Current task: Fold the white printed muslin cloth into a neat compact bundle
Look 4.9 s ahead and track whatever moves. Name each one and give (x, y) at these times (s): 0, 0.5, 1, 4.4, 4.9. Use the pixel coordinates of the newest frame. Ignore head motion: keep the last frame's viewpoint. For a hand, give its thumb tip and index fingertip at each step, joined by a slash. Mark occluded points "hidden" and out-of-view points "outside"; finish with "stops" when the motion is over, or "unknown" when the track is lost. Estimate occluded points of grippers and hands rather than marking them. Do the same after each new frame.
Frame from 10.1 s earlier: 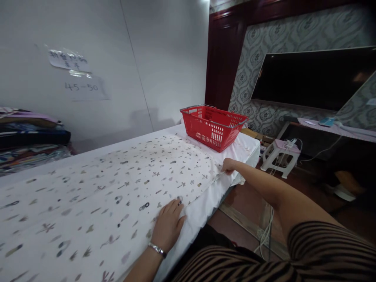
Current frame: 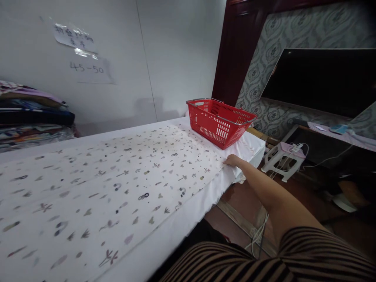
white printed muslin cloth: (112, 180) (97, 190) (105, 203) (133, 189) (115, 200)
right hand: (224, 163)/(228, 166) (227, 163)/(227, 163) (194, 192)/(191, 192) unknown

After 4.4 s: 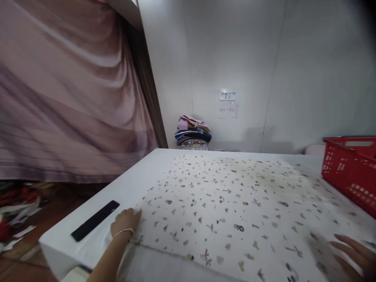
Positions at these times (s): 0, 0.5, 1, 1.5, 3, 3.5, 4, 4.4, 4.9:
white printed muslin cloth: (229, 204) (220, 205) (220, 205) (224, 197) hidden (240, 187) (295, 215) (291, 209) (291, 213)

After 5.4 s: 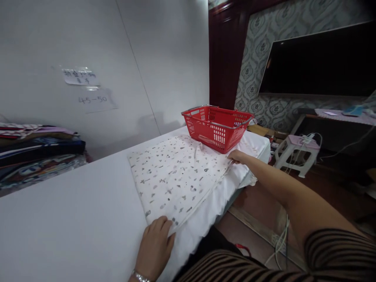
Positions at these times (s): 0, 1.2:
left hand: (169, 234)/(173, 224) (170, 227)/(178, 214)
right hand: (226, 160)/(228, 158) (221, 140)/(225, 141)

